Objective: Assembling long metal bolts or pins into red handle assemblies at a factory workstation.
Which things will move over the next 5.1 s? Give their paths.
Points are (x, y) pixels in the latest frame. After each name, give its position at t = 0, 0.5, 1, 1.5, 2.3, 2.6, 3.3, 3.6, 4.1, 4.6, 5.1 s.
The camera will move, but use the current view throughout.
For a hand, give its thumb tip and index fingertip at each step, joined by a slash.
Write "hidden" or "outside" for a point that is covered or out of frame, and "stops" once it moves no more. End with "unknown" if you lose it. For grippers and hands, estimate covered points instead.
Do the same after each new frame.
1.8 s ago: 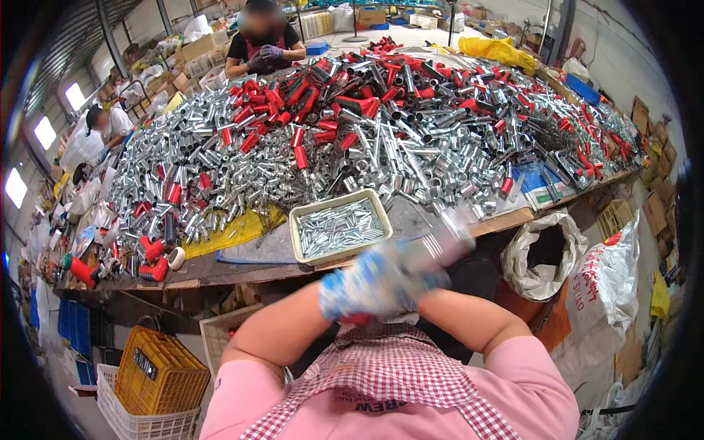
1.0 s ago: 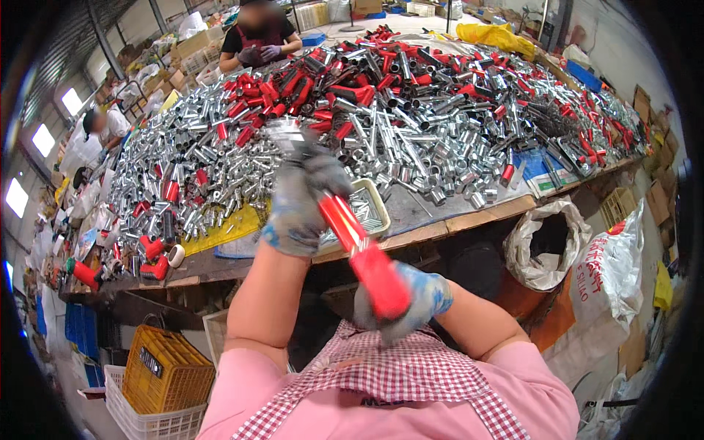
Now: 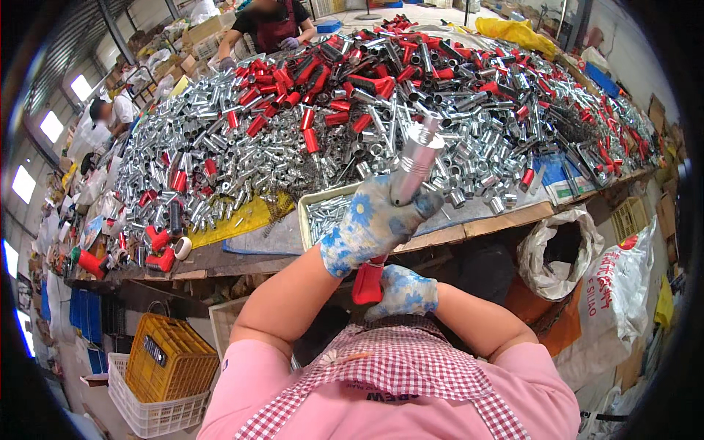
chrome and red spray gun barrel: (403, 192) (298, 128) (362, 186) (310, 193) (319, 216) (322, 221) (322, 222) (318, 221) (325, 237) (356, 251) (335, 246)
red and black pistol grip: (370, 283) (388, 243) (389, 238) (408, 256) (428, 204) (413, 193) (427, 205) stops
red pistol grip with chrome collar: (375, 86) (375, 86) (375, 86) (375, 86) (375, 86) (375, 86) (338, 58) (410, 117) (440, 273) (428, 286) (431, 277)
left hand: (441, 203)/(419, 212) (295, 86)/(300, 110) (390, 201)/(382, 200) (340, 184)/(341, 186) (336, 200)/(333, 205) (331, 202)/(337, 209) (334, 210)/(336, 217) (327, 206)/(337, 209) (342, 218)/(347, 218) (393, 251)/(391, 246) (331, 226)/(363, 231)
right hand: (372, 321)/(365, 304) (399, 260)/(398, 234) (402, 260)/(403, 230) (415, 260)/(411, 234) (422, 224)/(436, 206) (408, 207)/(407, 189) (356, 82)/(357, 71) (401, 132)/(394, 113) (453, 269)/(437, 226) (431, 290)/(419, 247) (423, 280)/(425, 243)

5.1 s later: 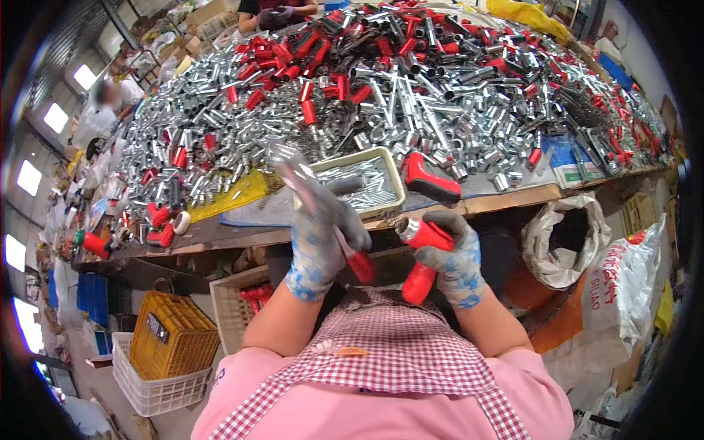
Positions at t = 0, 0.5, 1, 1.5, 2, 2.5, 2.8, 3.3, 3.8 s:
chrome and red spray gun barrel: (324, 214) (300, 205) (325, 224) (291, 190) (305, 210) (294, 183) (311, 173) (320, 193) (290, 225)
red pistol grip with chrome collar: (426, 253) (400, 236) (386, 319) (391, 230) (379, 319) (388, 269) (417, 223) (418, 244) (402, 288)
left hand: (318, 193)/(356, 200) (262, 165)/(284, 181) (319, 240)/(327, 255) (269, 152)/(277, 174) (274, 278)/(301, 263) (269, 170)/(300, 197) (248, 146)/(287, 149) (288, 155)/(304, 171) (277, 197)/(295, 214)
right hand: (418, 256)/(423, 217) (390, 259)/(377, 242) (367, 292)/(333, 290) (383, 238)/(382, 214) (372, 299)/(324, 308) (398, 244)/(357, 266) (392, 248)/(403, 211) (401, 253)/(403, 233) (416, 276)/(380, 267)

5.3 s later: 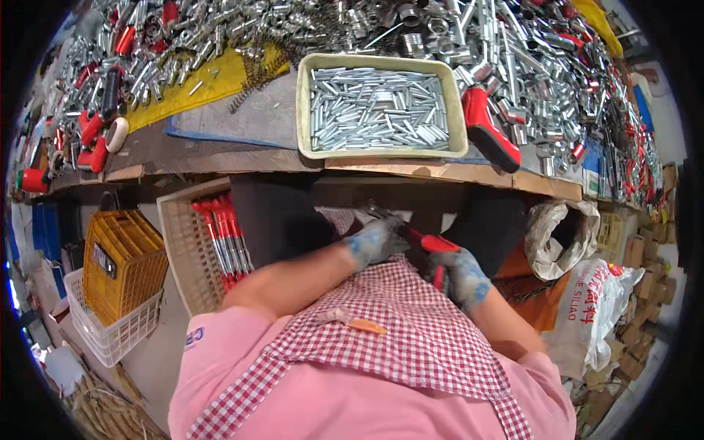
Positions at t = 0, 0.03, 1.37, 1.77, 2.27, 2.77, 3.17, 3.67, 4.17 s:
chrome and red spray gun barrel: (391, 225) (390, 226) hidden hidden (359, 220) (224, 248) (243, 253) (257, 242) hidden
red pistol grip with chrome collar: (439, 253) (433, 249) hidden hidden (429, 264) (310, 264) (260, 308) (266, 289) hidden
left hand: (403, 217)/(412, 224) (407, 217)/(417, 227) (380, 237)/(375, 231) (383, 234)/(381, 227) (308, 173)/(322, 188) (215, 245)/(231, 230) (261, 283)/(250, 275) (272, 262)/(261, 257) (266, 284)/(260, 277)
right hand: (439, 256)/(428, 251) (428, 251)/(422, 248) (369, 211)/(368, 208) (363, 207)/(362, 208) (425, 276)/(403, 248) (292, 248)/(287, 249) (303, 252)/(300, 241) (363, 253)/(358, 238) (344, 264)/(338, 246)

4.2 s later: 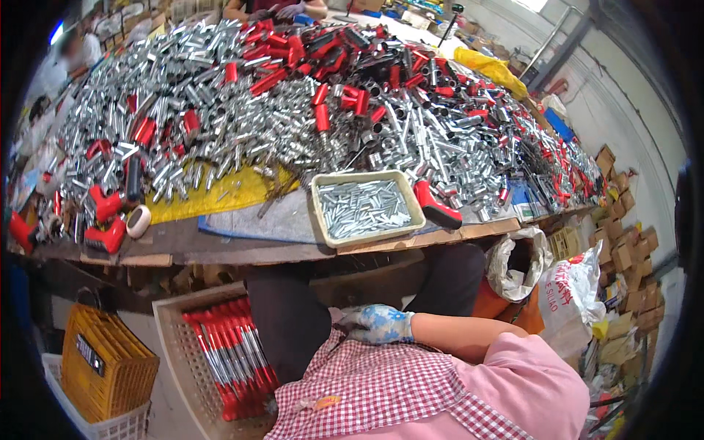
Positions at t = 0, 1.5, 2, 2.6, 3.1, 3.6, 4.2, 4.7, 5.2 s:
chrome nozzle sleeve: hidden hidden (166, 106) (226, 105) (209, 134) (343, 212) (434, 252) (442, 252) (464, 231)
long chrome rod: hidden hidden (448, 226) (433, 210) (441, 237) (416, 261) (437, 264) (461, 232) (479, 206)
left hand: (267, 388)/(258, 383) (160, 77)/(147, 68) (176, 69)/(171, 80) (236, 108)/(227, 95) (218, 130)/(212, 118) (338, 205)/(350, 196) (428, 269)/(452, 248) (445, 281)/(478, 250) (344, 171)/(341, 157)
right hand: (353, 335)/(343, 324) (476, 227)/(464, 220) (439, 226)/(437, 223) (431, 214)/(426, 209) (448, 216)/(427, 219) (417, 258)/(410, 271) (431, 284)/(413, 250) (427, 258)/(397, 230) (461, 223)/(457, 211)

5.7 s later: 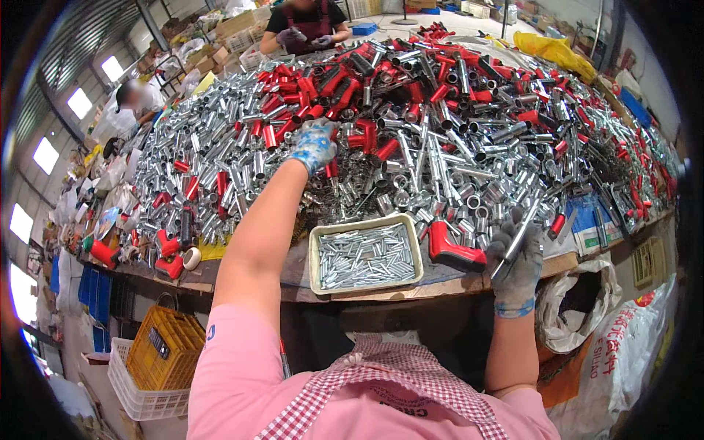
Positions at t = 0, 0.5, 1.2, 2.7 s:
chrome nozzle sleeve: (505, 264) (411, 277) (413, 305) (355, 240)
long chrome rod: (526, 223) (445, 300) (453, 314) (421, 300)
small chrome nozzle tip: hidden hidden (378, 292) (321, 210)
left hand: (332, 144)/(335, 125) (303, 151)/(295, 152) (372, 291)/(372, 269) (328, 240)/(321, 182)
right hand: (534, 222)/(518, 212) (431, 306)/(430, 271) (437, 325)/(439, 302) (432, 322)/(439, 300)

